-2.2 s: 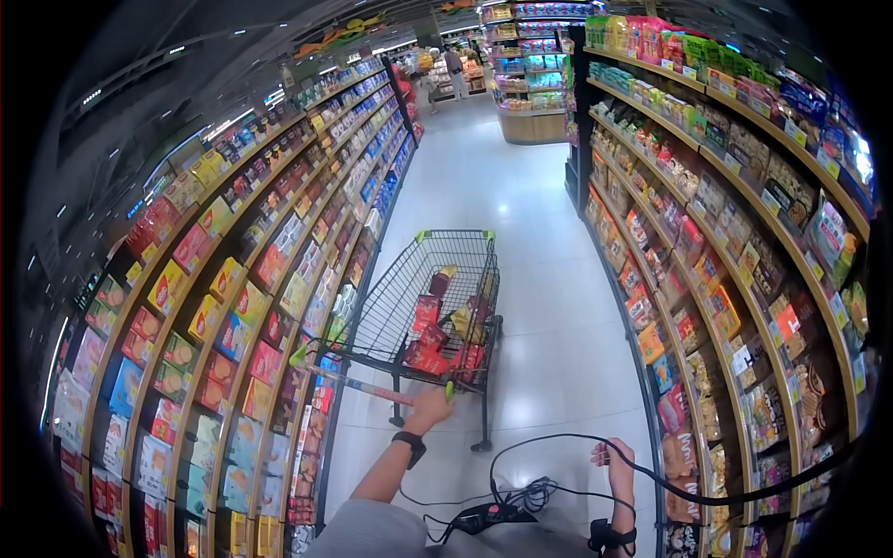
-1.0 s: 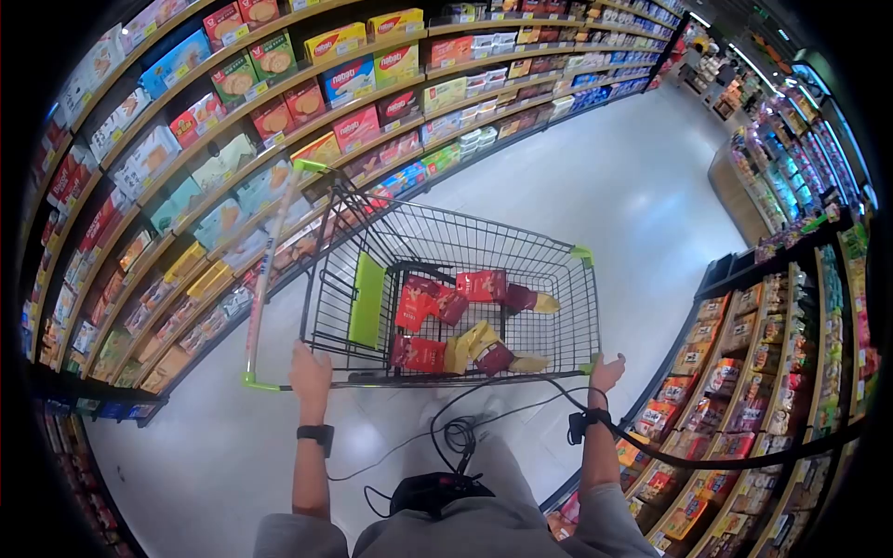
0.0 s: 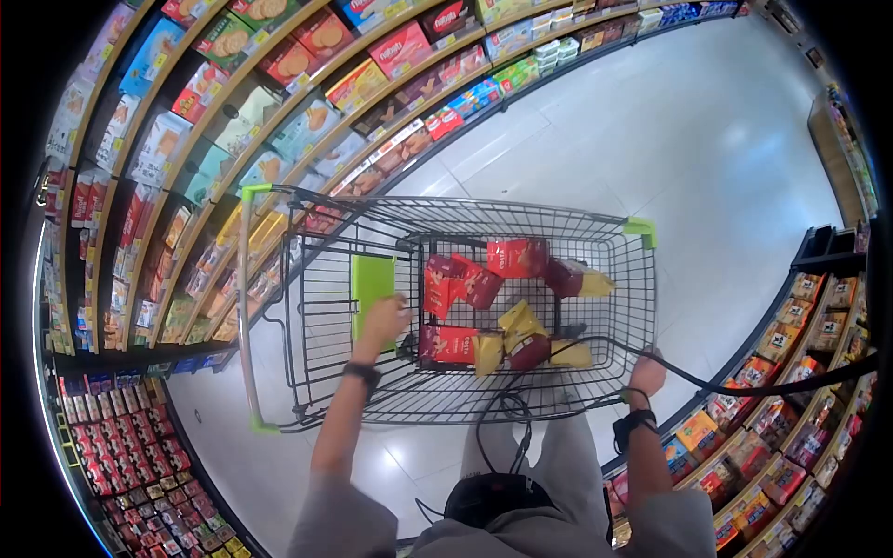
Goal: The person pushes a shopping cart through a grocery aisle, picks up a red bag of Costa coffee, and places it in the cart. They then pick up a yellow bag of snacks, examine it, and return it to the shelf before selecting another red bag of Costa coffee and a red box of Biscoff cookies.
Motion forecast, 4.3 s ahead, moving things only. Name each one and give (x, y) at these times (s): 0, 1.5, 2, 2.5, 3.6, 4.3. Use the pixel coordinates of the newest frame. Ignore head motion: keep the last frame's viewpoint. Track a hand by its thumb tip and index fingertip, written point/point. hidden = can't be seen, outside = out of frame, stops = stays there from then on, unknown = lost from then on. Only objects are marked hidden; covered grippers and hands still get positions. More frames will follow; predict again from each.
wire shopping cart with green trim: (453, 307) (456, 313) (447, 307) (434, 299) stops
red Costa bag: (446, 345) hidden hidden (664, 529) (840, 419) (834, 209)
left hand: (408, 308)/(404, 299) (445, 369)/(444, 365) unknown
right hand: (649, 343)/(649, 351) (650, 364)/(651, 368) unknown

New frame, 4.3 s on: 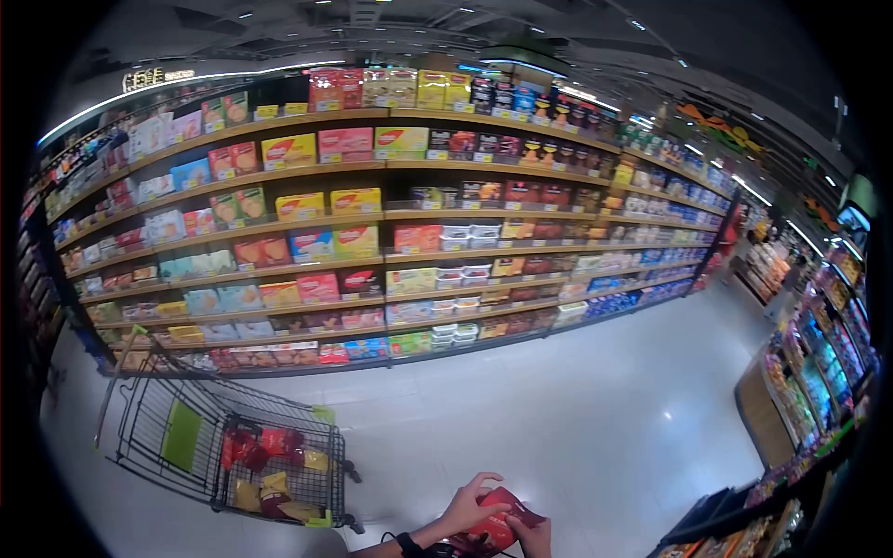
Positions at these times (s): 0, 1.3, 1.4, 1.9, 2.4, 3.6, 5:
red Costa bag: (500, 519) (402, 358) (390, 341) (366, 289) (335, 249) (293, 91) hidden
left hand: (510, 503)/(505, 486) (420, 344)/(400, 342) (404, 331)/(384, 330) (349, 260)/(342, 245) (316, 219)/(321, 212) (295, 73)/(293, 68) unknown
right hand: (510, 517)/(509, 512) (430, 353)/(412, 337) (415, 335)/(401, 320) (370, 285)/(368, 271) (339, 255)/(338, 233) (314, 226)/(308, 220) unknown

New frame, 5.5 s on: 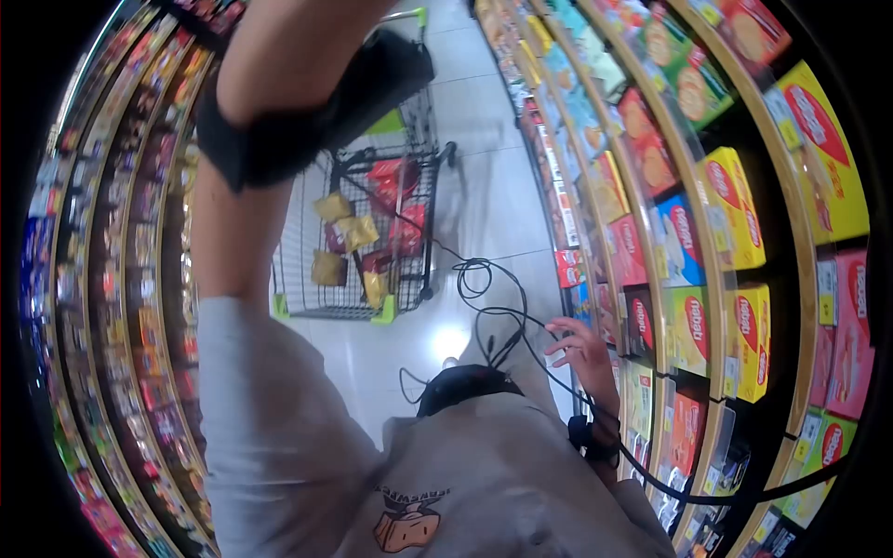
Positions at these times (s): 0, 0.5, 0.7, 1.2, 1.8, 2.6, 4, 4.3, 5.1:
yellow and maroon snack bag: (374, 276) (374, 276) (374, 276) (374, 276) (374, 276) (385, 267) (351, 258) (387, 234) (475, 302)
right hand: (551, 346)/(546, 319) (445, 381)/(439, 380) (413, 390)/(413, 392) (406, 354)/(405, 359) (498, 291)/(488, 298) (481, 348)/(475, 344) (390, 306)/(411, 275) (366, 274)/(387, 227) (488, 309)/(488, 295)

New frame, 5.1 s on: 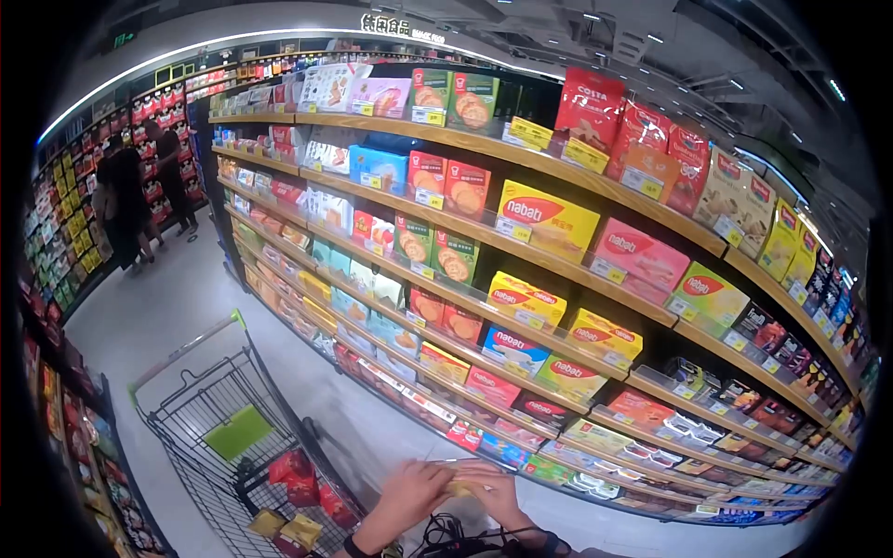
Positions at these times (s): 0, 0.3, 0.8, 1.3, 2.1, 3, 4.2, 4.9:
yellow and maroon snack bag: (458, 484) (506, 440) (563, 75) (543, 72) (551, 98) (569, 102) stops
left hand: (453, 488)/(453, 465) (493, 425)/(502, 413) (541, 21)/(534, 17) (536, 33)/(528, 33) (551, 72)/(547, 66) (598, 93)/(611, 93) unknown
right hand: (468, 479)/(461, 473) (527, 439)/(528, 421) (588, 392)/(561, 390) (574, 356)/(544, 354) (579, 358)/(547, 358) (583, 361)/(549, 365) unknown

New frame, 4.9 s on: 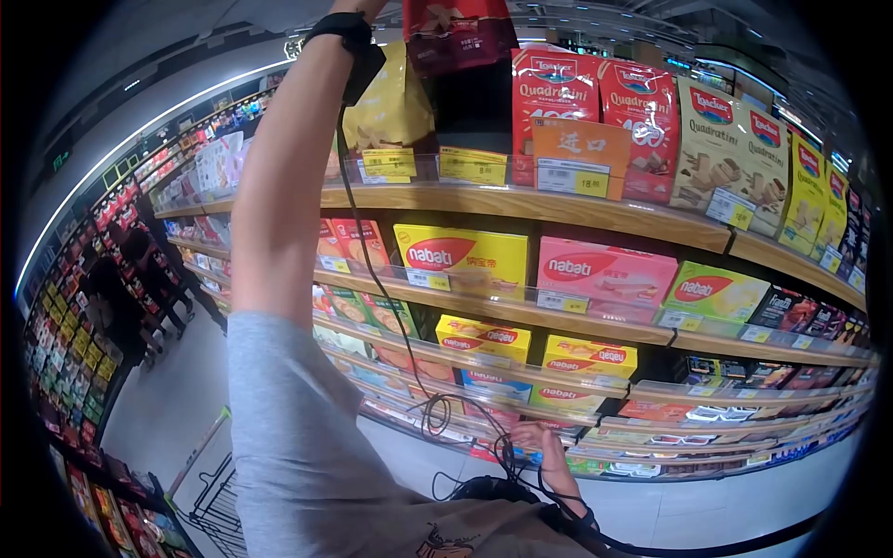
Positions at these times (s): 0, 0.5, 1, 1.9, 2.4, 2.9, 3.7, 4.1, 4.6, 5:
red Costa bag: hidden (460, 77) (460, 90) (453, 103) (463, 95) (477, 86) (483, 95) stops
yellow and maroon snack bag: (386, 109) (386, 109) (386, 109) (386, 109) (386, 109) (386, 109) (407, 96) (419, 100) (431, 97) (430, 96)

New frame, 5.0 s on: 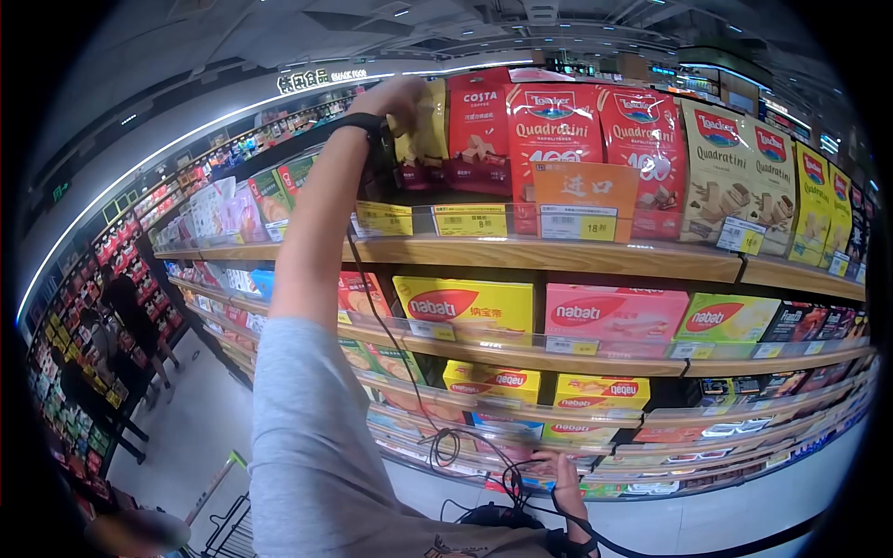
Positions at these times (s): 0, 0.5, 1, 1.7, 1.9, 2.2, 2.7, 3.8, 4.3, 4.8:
red Costa bag: (479, 133) (480, 134) (485, 131) (468, 151) hidden hidden hidden hidden hidden hidden
left hand: (415, 124)/(418, 94) (482, 115)/(489, 80) (480, 101)/(488, 74) (485, 93)/(484, 57) (314, 303)/(313, 252) outside outside outside outside outside
right hand: (566, 448)/(536, 455) (569, 447)/(539, 454) (571, 450)/(540, 456) (545, 451)/(524, 465) (512, 474)/(505, 486) (498, 520)/(497, 528) (481, 548)/(481, 553) (383, 552)/(387, 550) outside/(376, 557) outside/(305, 553)

